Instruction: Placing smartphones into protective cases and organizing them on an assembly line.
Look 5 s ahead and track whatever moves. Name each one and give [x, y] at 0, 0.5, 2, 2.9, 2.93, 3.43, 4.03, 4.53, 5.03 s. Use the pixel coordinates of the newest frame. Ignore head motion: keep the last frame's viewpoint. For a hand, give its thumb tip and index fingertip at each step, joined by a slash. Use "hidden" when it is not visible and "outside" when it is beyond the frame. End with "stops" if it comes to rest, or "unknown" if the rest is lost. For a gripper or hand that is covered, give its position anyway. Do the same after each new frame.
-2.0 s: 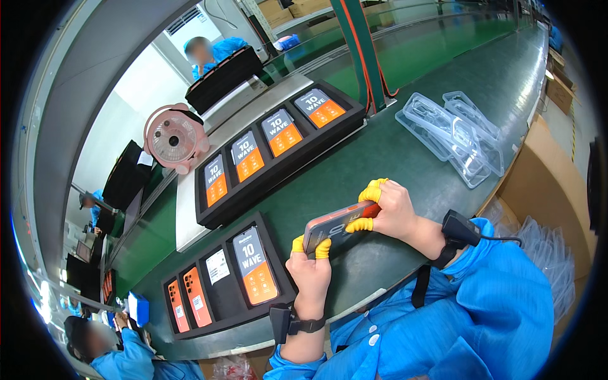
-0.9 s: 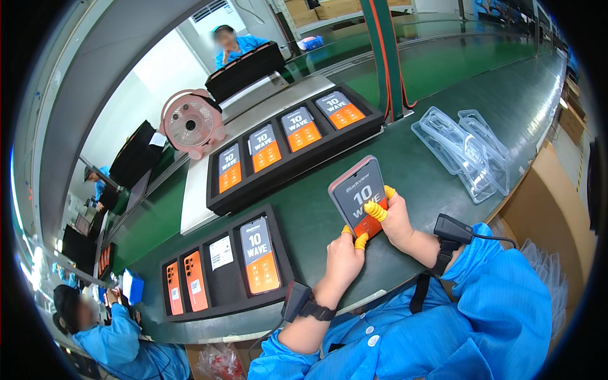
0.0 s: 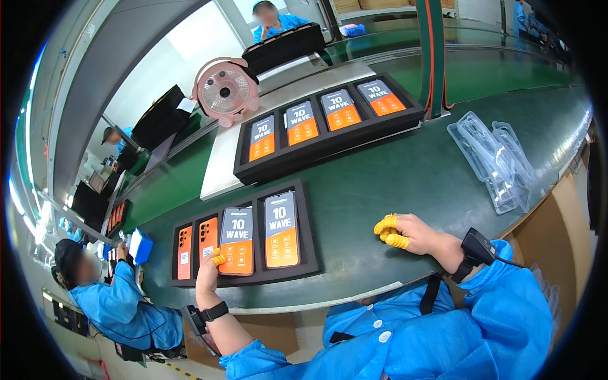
orange smartphone with printed screen film: [208, 238] [208, 242] [193, 247] [413, 227] [411, 227] [393, 227] [393, 222] [386, 205] [389, 199]
clear phone case: hidden [479, 141] [412, 231] [407, 231] [406, 231] [388, 228] [388, 224] [382, 207] [387, 201]
left hand: [221, 257]/[222, 246] [197, 254]/[192, 255] [182, 245]/[185, 246] [391, 255]/[370, 208] [391, 255]/[369, 208] [380, 246]/[366, 226] [375, 239]/[363, 232] [363, 216]/[357, 207] [366, 212]/[363, 199]
right hand: [382, 241]/[378, 230] [474, 163]/[485, 144] [392, 207]/[394, 191] [416, 242]/[412, 198] [416, 245]/[411, 198] [385, 246]/[400, 196] [386, 241]/[407, 189] [381, 220]/[398, 186] [386, 210]/[403, 182]

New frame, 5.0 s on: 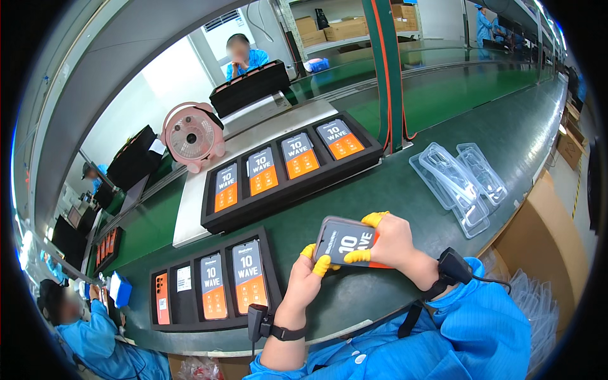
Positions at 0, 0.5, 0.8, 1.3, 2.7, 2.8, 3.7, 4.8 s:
orange smartphone with printed screen film: [350, 243] [374, 232] [383, 228] [169, 290] [183, 294] stops
orange smartphone with printed screen film: [161, 298] [161, 298] [161, 298] [161, 298] [149, 284] [144, 261] [360, 286] [337, 261]
clear phone case: [350, 243] [374, 232] [382, 228] [173, 287] hidden hidden hidden hidden
clear phone case: hidden hidden hidden hidden [404, 164] [362, 242] [364, 262] [338, 260]
left hand: [329, 256]/[327, 243] [363, 272]/[355, 268] [360, 271]/[356, 267] [162, 300]/[167, 294] [160, 284]/[162, 280] [176, 278]/[177, 271] [345, 298]/[327, 254] [334, 282]/[321, 267]
right hand: [349, 253]/[364, 223] [368, 236]/[366, 220] [385, 221]/[372, 216] [361, 238]/[347, 249] [421, 202]/[422, 194] [387, 254]/[384, 246] [386, 286]/[379, 274] [350, 278]/[353, 229]

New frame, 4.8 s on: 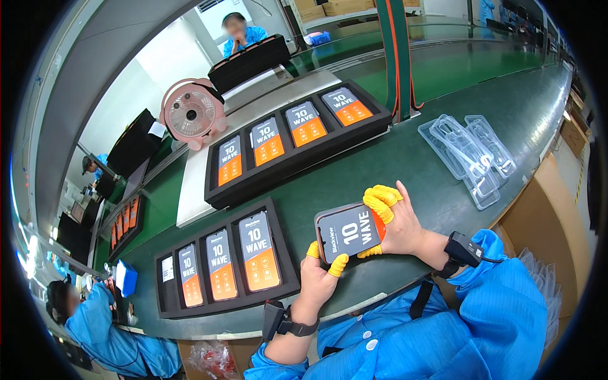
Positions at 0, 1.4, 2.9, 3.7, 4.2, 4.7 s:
orange smartphone with printed screen film: [221, 265] [221, 265] [221, 265] [247, 272] [305, 112] [304, 114]
orange smartphone with printed screen film: [190, 275] [190, 275] [190, 275] [199, 294] [260, 131] [263, 135]
orange smartphone with printed screen film: [350, 231] [359, 217] [173, 280] [161, 303] [219, 149] [223, 157]
black foam tray: [226, 263] [226, 263] [226, 263] [234, 278] [286, 124] [289, 132]
clear phone case: [350, 231] [359, 217] [171, 281] hidden hidden hidden
left hand: [346, 254]/[332, 238] [375, 269]/[367, 247] [155, 294]/[163, 292] [137, 324]/[142, 314] [195, 175]/[200, 172] [198, 191]/[200, 185]
right hand: [362, 249]/[366, 197] [364, 229]/[355, 217] [348, 236]/[345, 224] [328, 262]/[332, 218] [374, 91]/[379, 78] [387, 92]/[395, 86]

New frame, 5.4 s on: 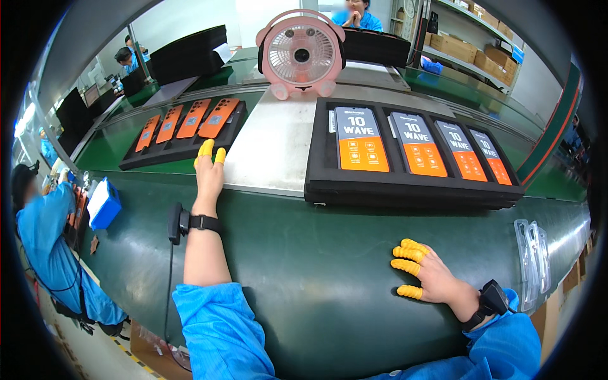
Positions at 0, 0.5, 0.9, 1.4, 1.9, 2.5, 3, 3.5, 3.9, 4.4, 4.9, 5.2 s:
black foam tray: [185, 136] [194, 132] [188, 135] [175, 192] [202, 278] [397, 359] [456, 358] stops
orange smartphone with printed screen film: [219, 118] [220, 117] [214, 126] [204, 177] [229, 235] [325, 275] [362, 263] [353, 270] [458, 280] [450, 317] [452, 313] [457, 310]
orange smartphone with printed screen film: [194, 118] [197, 116] [192, 123] [188, 159] [207, 218] [369, 293] stops
clear phone case: hidden hidden hidden hidden hidden [541, 259] [525, 244] [455, 308] [481, 306] [445, 306] [446, 314] [459, 311]
left hand: [218, 152]/[210, 141] [230, 145]/[218, 133] [199, 156]/[185, 143] [192, 237]/[175, 222] [218, 296]/[200, 288] [323, 357]/[321, 348] [359, 297]/[344, 284] [353, 287]/[340, 273] [460, 306]/[458, 285] [420, 336]/[437, 286] [447, 353]/[465, 291] [460, 349]/[453, 306]
right hand: [396, 289]/[394, 262] [398, 290]/[396, 266] [393, 283]/[392, 264] [385, 260]/[385, 252] [388, 287]/[388, 278] [501, 283]/[511, 275] [518, 260]/[521, 254] [449, 329]/[449, 322] [467, 286]/[453, 272] [464, 327]/[472, 311] [454, 335]/[476, 282] [446, 327]/[488, 281]

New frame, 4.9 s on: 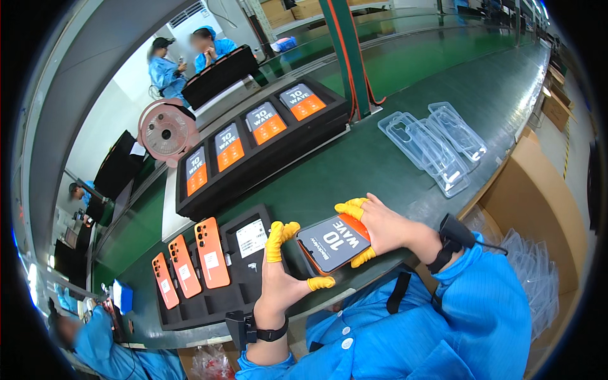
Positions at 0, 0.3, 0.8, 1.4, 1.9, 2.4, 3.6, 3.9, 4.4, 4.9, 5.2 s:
orange smartphone with printed screen film: [334, 242] [323, 239] [323, 238] [314, 220] [312, 213] [246, 256] [259, 252] stops
orange smartphone with printed screen film: [212, 253] [212, 253] [212, 253] [212, 253] [212, 253] [212, 253] [214, 260] [202, 263] [307, 220] [348, 244] [342, 241]
clear phone case: [333, 245] [324, 239] [325, 238] [317, 220] [310, 215] [246, 256] hidden hidden hidden hidden hidden
clear phone case: hidden hidden hidden [459, 131] [459, 131] [445, 133] [372, 142] [348, 237] [379, 214] stops
left hand: [332, 281]/[284, 224] [333, 273]/[305, 238] [309, 254]/[299, 249] [322, 273]/[311, 232] [327, 254]/[326, 251] [239, 277]/[247, 273] [208, 268]/[203, 264] [194, 268]/[190, 260] [311, 251]/[294, 224] [325, 266]/[304, 224] [331, 271]/[303, 224]
right hand: [354, 260]/[342, 205] [335, 256]/[342, 199] [335, 243]/[337, 207] [328, 233]/[325, 218] [327, 233]/[328, 214] [443, 134]/[456, 124] [397, 156]/[393, 141] [351, 222]/[345, 212] [306, 219]/[306, 204] [361, 260]/[345, 215] [356, 255]/[342, 214]

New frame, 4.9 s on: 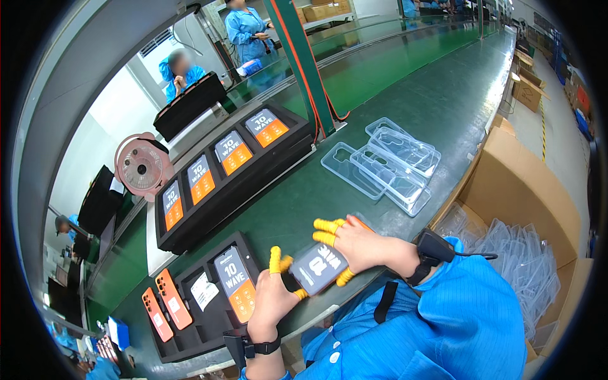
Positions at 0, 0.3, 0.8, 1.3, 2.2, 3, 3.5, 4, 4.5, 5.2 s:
orange smartphone with printed screen film: [323, 263] [317, 262] [327, 260] [300, 260] [300, 259] [308, 245] [308, 249] [313, 233] [341, 216] [337, 214]
clear phone case: [350, 228] [350, 228] [328, 258] [300, 259] [303, 258] [311, 244] [311, 248] [315, 231] [340, 217] [337, 214]
left hand: [306, 286]/[280, 248] [313, 290]/[279, 249] [316, 288]/[285, 250] [303, 299]/[255, 259] [289, 281]/[274, 267] [326, 275]/[312, 263] [322, 269]/[311, 276] [329, 267]/[321, 267] [343, 254]/[335, 255] [220, 296]/[206, 292]
right hand: [341, 277]/[318, 235] [335, 273]/[316, 234] [346, 273]/[329, 233] [315, 277]/[306, 224] [311, 265]/[315, 230] [310, 255]/[312, 231] [313, 261]/[314, 236] [315, 247]/[318, 229] [340, 226]/[341, 207] [350, 206]/[343, 203]

